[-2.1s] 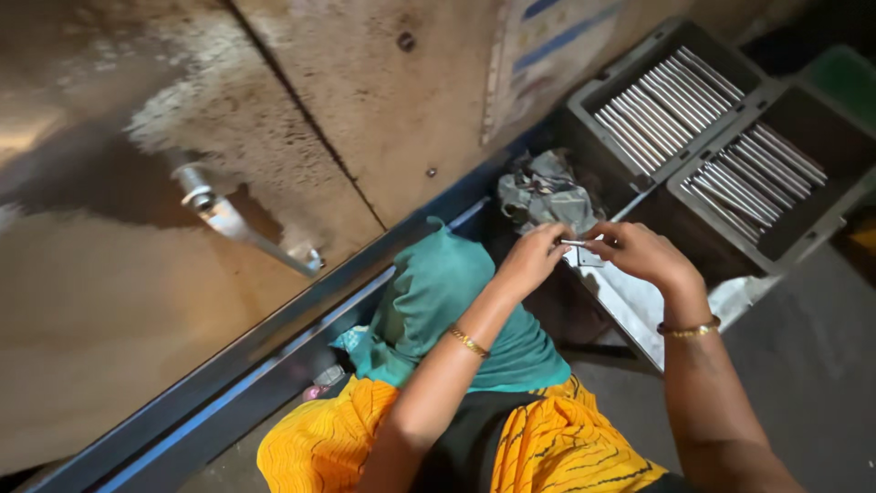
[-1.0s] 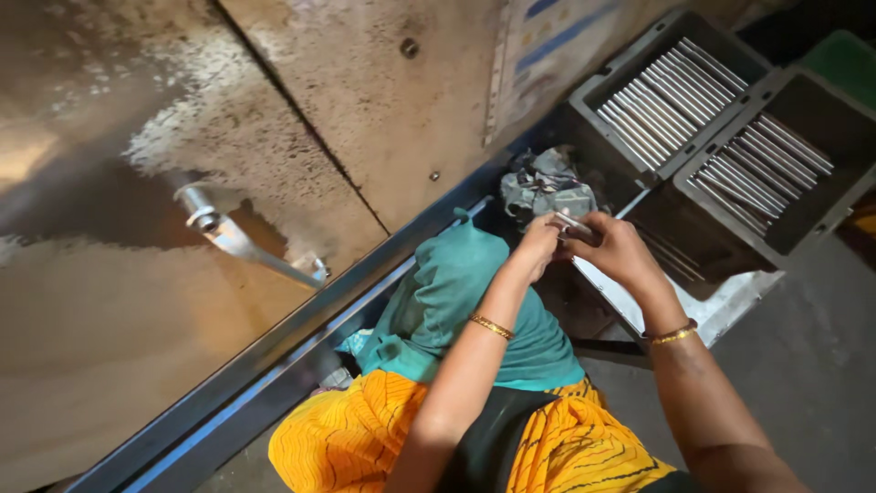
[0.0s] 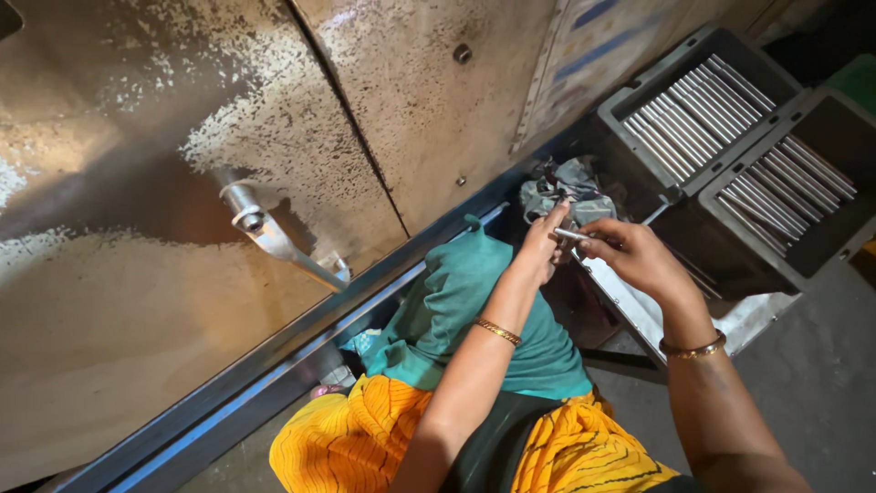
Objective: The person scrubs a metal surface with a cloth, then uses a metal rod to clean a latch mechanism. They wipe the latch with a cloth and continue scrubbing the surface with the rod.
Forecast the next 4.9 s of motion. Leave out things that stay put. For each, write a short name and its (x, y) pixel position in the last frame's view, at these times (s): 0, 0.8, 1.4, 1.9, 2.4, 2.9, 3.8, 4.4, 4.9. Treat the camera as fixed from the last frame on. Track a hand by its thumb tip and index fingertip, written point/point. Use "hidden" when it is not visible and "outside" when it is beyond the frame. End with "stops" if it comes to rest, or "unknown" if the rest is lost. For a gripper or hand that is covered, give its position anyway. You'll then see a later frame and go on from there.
shiny steel rod: (575, 236) (581, 237) (629, 194) (670, 141) (674, 127) hidden hidden hidden hidden
flat metal gauge with stem: (567, 249) (570, 246) (601, 253) (611, 249) (616, 230) hidden hidden hidden (629, 240)
left hand: (563, 202)/(565, 227) (570, 203)/(567, 229) (596, 236)/(600, 246) (605, 249)/(603, 246) (612, 227)/(622, 226) (596, 223)/(604, 217) (585, 213)/(564, 196) (568, 195)/(525, 185) (562, 195)/(575, 194)
right hand: (587, 246)/(582, 235) (586, 242)/(579, 241) (637, 208)/(628, 198) (667, 150)/(665, 134) (683, 136)/(672, 117) (654, 140)/(660, 111) (558, 193)/(576, 185) (597, 190)/(588, 179) (568, 217)/(563, 205)

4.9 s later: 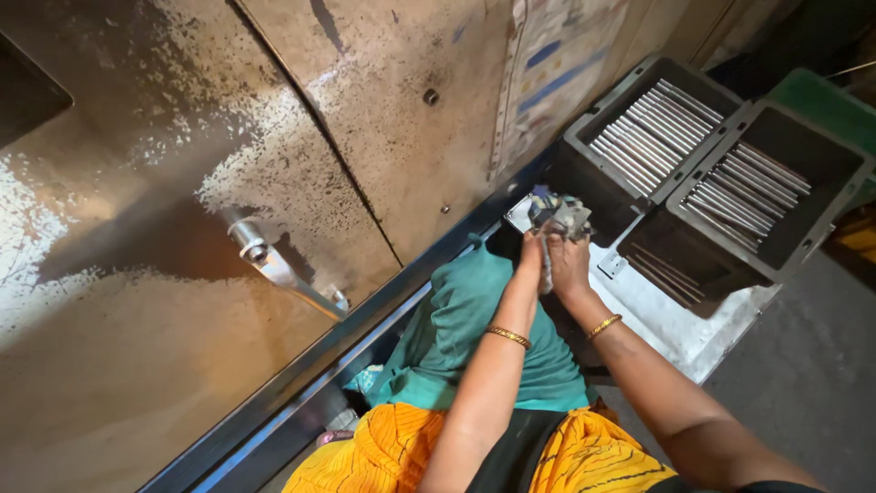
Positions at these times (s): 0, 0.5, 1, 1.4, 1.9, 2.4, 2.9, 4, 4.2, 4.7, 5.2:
crumpled grey cloth: (558, 219) (544, 223) (552, 236) (572, 203) (546, 221) stops
left hand: (544, 216)/(556, 213) (534, 217)/(544, 227) (539, 222)/(562, 222) (584, 241)/(569, 219) (601, 266)/(600, 237) (608, 291)/(608, 269) (628, 287)/(634, 265) (697, 242)/(714, 193) stops
right hand: (550, 234)/(545, 224) (538, 231)/(540, 235) (550, 226)/(554, 214) (585, 197)/(578, 184) (586, 237)/(581, 206) (632, 272)/(636, 256) (715, 199)/(706, 187) (727, 179)/(722, 154) (732, 182)/(741, 139) (719, 181)/(739, 158) (718, 183)/(738, 171)

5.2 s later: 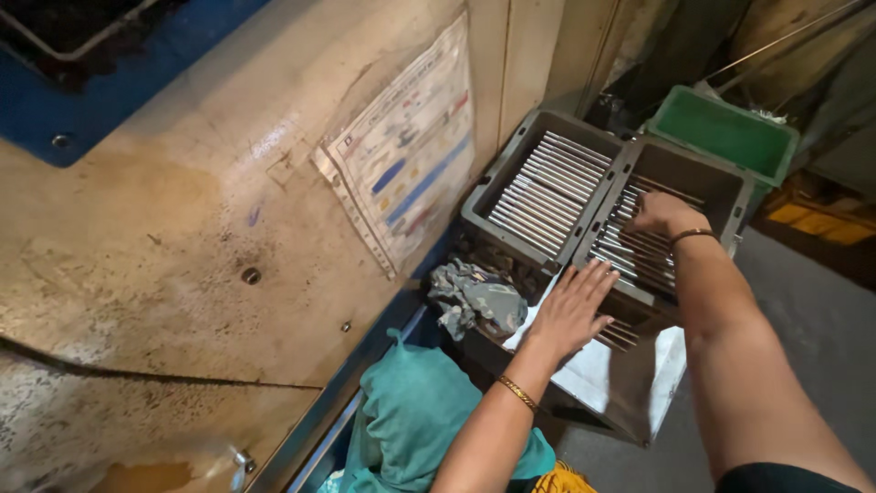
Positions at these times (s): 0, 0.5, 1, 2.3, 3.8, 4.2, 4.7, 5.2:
bunch of steel rods: (641, 212) (636, 217) (643, 218) (563, 342) (579, 371) (578, 388) stops
dull dark metal rod: hidden hidden hidden hidden hidden hidden (583, 358) (466, 389)
left hand: (611, 320)/(614, 270) (610, 321)/(614, 270) (566, 350)/(588, 321) (549, 338)/(541, 339) (534, 380)/(537, 371) (523, 374)/(533, 371) (521, 381)/(516, 376) (446, 468)/(443, 426)
right hand: (626, 232)/(643, 214) (625, 230)/(637, 215) (633, 244)/(652, 224) (565, 365)/(572, 338) (573, 402)/(577, 369) (562, 385)/(566, 373) (585, 360)/(581, 332) (480, 362)/(480, 318)

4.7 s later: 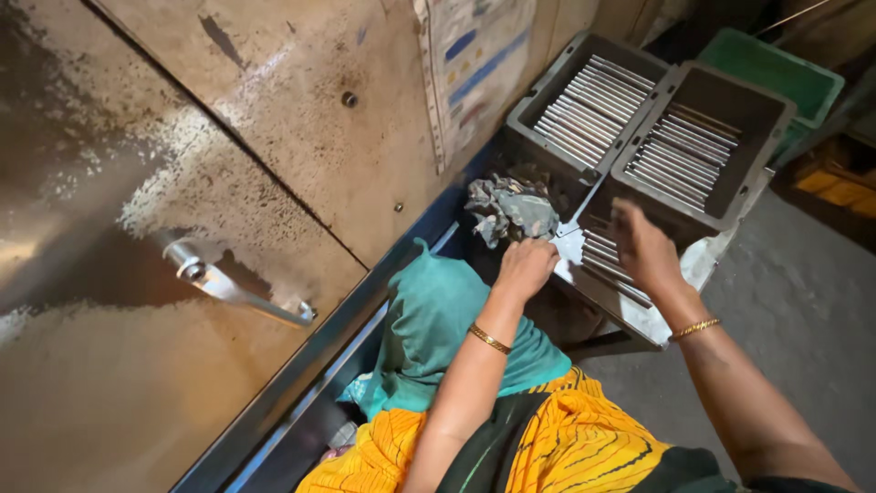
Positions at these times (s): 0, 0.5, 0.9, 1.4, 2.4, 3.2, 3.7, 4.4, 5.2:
dull dark metal rod: (619, 233) (523, 227) (428, 261) (384, 297) (188, 195) (198, 181) (186, 187) (228, 195) (187, 196)
left hand: (558, 259)/(553, 257) (505, 281)/(503, 250) (427, 311)/(426, 289) (398, 339)/(389, 324) (200, 241)/(113, 211) (207, 261)/(127, 216) (207, 263)/(125, 220) (219, 260)/(126, 216) (222, 267)/(128, 216)
right hand: (620, 236)/(619, 209) (536, 208)/(536, 177) (437, 235)/(427, 215) (381, 311)/(356, 288) (169, 220)/(160, 125) (168, 191)/(173, 129) (174, 221)/(156, 151) (152, 165)/(167, 93) (167, 233)/(141, 146)

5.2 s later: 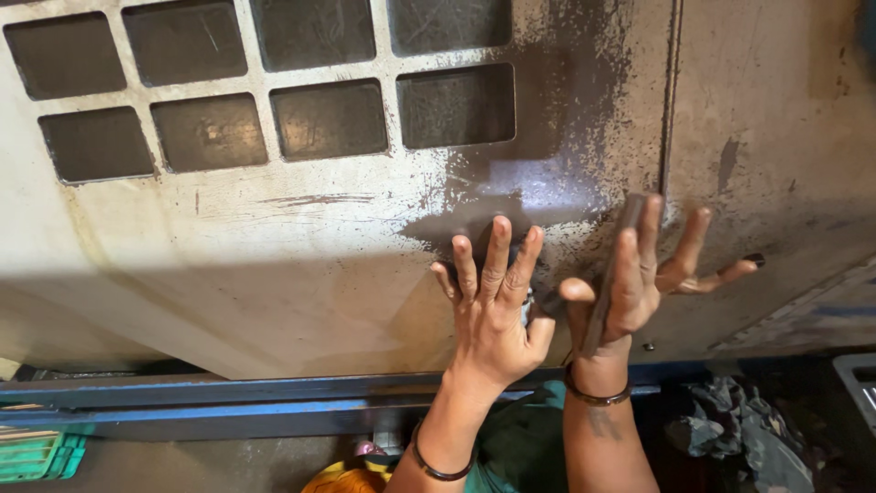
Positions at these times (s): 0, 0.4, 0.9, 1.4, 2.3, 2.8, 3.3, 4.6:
dull dark metal rod: (612, 274) (616, 277) (620, 279) (619, 275) (620, 280) (624, 288) stops
right hand: (565, 282)/(618, 216) (569, 281)/(627, 222) (579, 275)/(633, 220) (583, 267)/(637, 217) (583, 273)/(628, 226) (588, 278)/(632, 231) (598, 275)/(634, 228) (603, 272)/(640, 227)

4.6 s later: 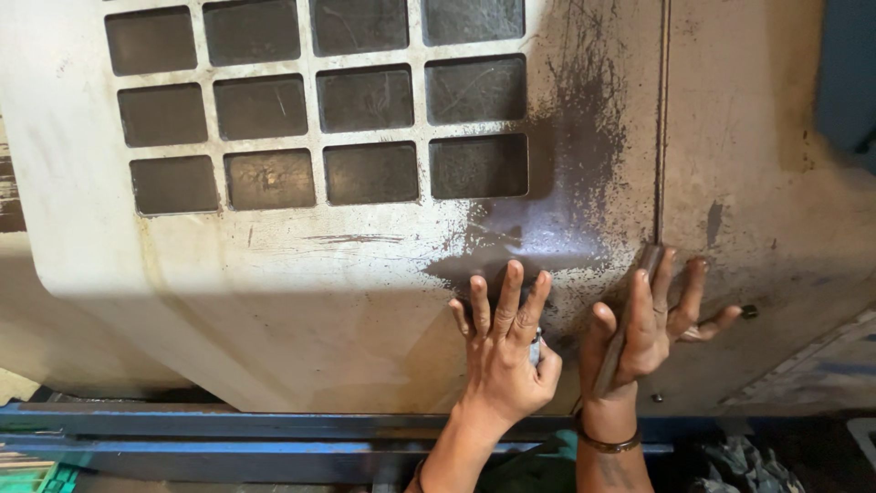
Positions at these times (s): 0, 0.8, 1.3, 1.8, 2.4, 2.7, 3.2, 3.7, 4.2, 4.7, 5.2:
left hand: (541, 341)/(544, 278) (534, 349)/(539, 293) (529, 343)/(544, 296) (527, 344)/(555, 303) stops

